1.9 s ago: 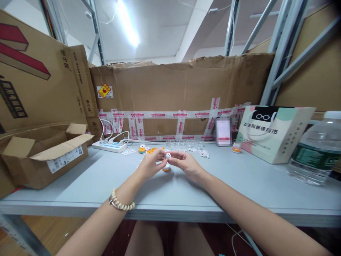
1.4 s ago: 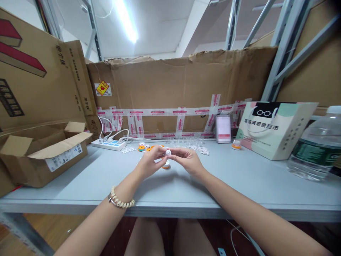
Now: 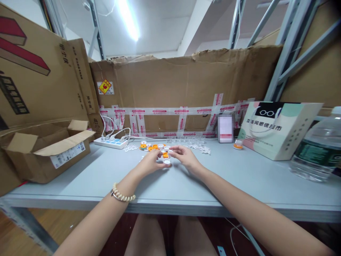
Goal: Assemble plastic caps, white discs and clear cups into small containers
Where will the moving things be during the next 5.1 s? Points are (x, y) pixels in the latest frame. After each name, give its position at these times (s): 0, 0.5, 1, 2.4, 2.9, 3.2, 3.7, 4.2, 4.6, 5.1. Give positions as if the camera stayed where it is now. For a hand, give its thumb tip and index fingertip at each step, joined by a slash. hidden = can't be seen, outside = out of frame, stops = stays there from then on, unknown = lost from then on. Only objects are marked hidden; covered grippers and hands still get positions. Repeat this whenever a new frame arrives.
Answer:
orange cap with white disc (container base): (167, 163) (167, 162) (168, 164) (170, 170) (170, 173) (170, 173) (170, 172) (169, 170) (168, 169) (166, 161)
white plastic insert: (170, 151) (168, 156) (168, 158) (170, 165) (170, 168) (170, 167) (170, 168) (170, 167) (169, 166) (167, 157)
clear plastic cup: hidden hidden hidden hidden hidden hidden hidden hidden (170, 134) (170, 147)
left hand: (169, 165)/(165, 158) (171, 166)/(167, 162) (171, 167)/(168, 163) (173, 174)/(173, 169) (172, 179)/(173, 173) (171, 178)/(173, 172) (172, 178)/(169, 172) (171, 178)/(170, 171) (171, 176)/(168, 169) (171, 166)/(168, 159)
right hand: (169, 153)/(168, 149) (167, 158)/(167, 156) (167, 159)/(167, 159) (170, 168)/(169, 164) (169, 171)/(169, 168) (169, 170)/(170, 168) (175, 135)/(174, 138) (165, 137)/(165, 135) (166, 139)/(165, 130) (170, 154)/(166, 142)

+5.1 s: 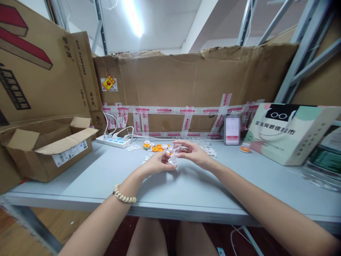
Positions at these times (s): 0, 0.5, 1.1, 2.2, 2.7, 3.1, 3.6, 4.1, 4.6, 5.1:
orange cap with white disc (container base): (173, 163) (174, 161) (172, 158) (174, 168) (173, 169) stops
white plastic insert: (173, 159) (174, 157) (173, 155) (174, 164) stops
clear plastic cup: (176, 149) (175, 154) (175, 151) (175, 161) stops
left hand: (178, 169)/(174, 161) (180, 166)/(177, 160) (179, 161)/(177, 156) (178, 170)/(171, 160) (176, 168)/(171, 163) (173, 166)/(173, 163) (177, 169)/(174, 164) stops
right hand: (177, 156)/(172, 143) (176, 163)/(170, 149) (180, 153)/(172, 144) (179, 165)/(174, 159) (176, 165)/(174, 158) (176, 160)/(172, 155) (176, 160)/(175, 156) (177, 163)/(175, 159) (178, 165)/(176, 160) (177, 158)/(174, 158)

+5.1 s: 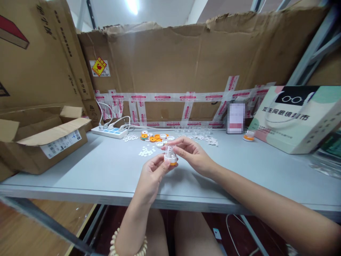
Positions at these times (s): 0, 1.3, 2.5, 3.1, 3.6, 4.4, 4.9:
orange cap with white disc (container base): (171, 161) (168, 159) (169, 158) (170, 156) (213, 136) (245, 140) (260, 142)
clear plastic cup: (170, 151) (168, 149) (169, 148) (169, 148) (214, 130) (247, 134) (261, 136)
left hand: (175, 161)/(175, 156) (171, 159)/(164, 152) (171, 160)/(164, 151) (171, 159)/(164, 150) (166, 157)/(160, 152) (168, 160)/(166, 155) (168, 160)/(166, 156)
right hand: (174, 148)/(170, 147) (172, 156)/(169, 143) (174, 159)/(170, 142) (172, 163)/(169, 142) (210, 136)/(217, 126) unknown

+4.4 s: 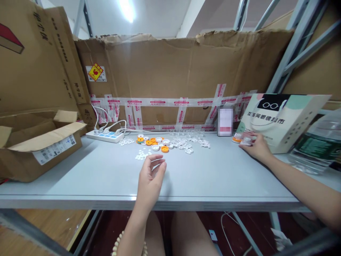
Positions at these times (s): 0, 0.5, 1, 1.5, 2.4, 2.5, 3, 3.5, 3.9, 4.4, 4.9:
orange cap with white disc (container base): (233, 142) (246, 144) stops
clear plastic cup: (234, 136) (247, 138) stops
left hand: (164, 162)/(162, 158) (164, 162)/(162, 159) (165, 163)/(164, 161) (145, 152)/(146, 154) (144, 143)/(144, 145) (159, 151)/(160, 153) (169, 160)/(168, 162) (149, 142)/(149, 144) (123, 149)/(123, 149) (126, 151)/(124, 152) (126, 150)/(124, 151)

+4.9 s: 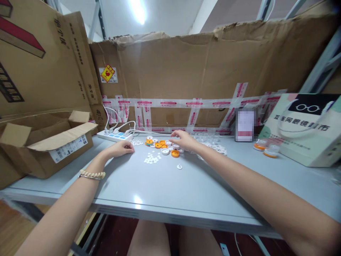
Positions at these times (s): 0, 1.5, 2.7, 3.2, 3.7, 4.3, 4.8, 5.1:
small white disc: (180, 167) hidden (183, 152) (181, 155) (180, 161) (179, 162) stops
orange plastic cap: (149, 142) (178, 164) stops
left hand: (135, 152)/(133, 153) (135, 151)/(132, 152) (185, 151)/(182, 152) (181, 154)/(179, 156) (180, 160)/(178, 163) (179, 163)/(178, 165) stops
right hand: (169, 140)/(170, 138) (183, 166)/(181, 171) (184, 152)/(185, 154) (182, 157)/(183, 159) (181, 162)/(182, 163) (182, 166)/(182, 162) (181, 169)/(179, 163) (180, 169)/(178, 163)

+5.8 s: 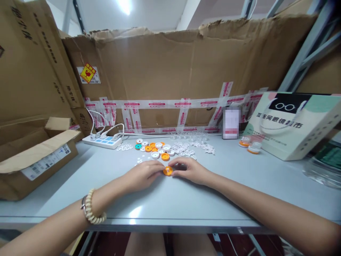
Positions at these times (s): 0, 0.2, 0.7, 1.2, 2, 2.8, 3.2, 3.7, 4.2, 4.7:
small white disc: (167, 169) (168, 169) (166, 159) (166, 157) (167, 159) (166, 158) (166, 158) (166, 158) (166, 160) (166, 161)
orange plastic cap: (168, 171) (168, 170) (167, 161) stops
left hand: (159, 172)/(169, 172) (161, 176)/(169, 174) (159, 167)/(170, 161) (158, 165)/(170, 158) (159, 166)/(169, 161) (158, 167)/(170, 162) (157, 167)/(170, 161) (157, 167)/(169, 161) (144, 152)/(144, 154) (142, 154)/(144, 156)
right hand: (171, 174)/(167, 169) (169, 174)/(166, 169) (168, 164)/(165, 161) (169, 163)/(165, 160) (169, 163)/(165, 162) (169, 163)/(165, 164) (169, 162)/(164, 163) (169, 162)/(164, 163) (169, 163)/(164, 162) (169, 166)/(164, 160)

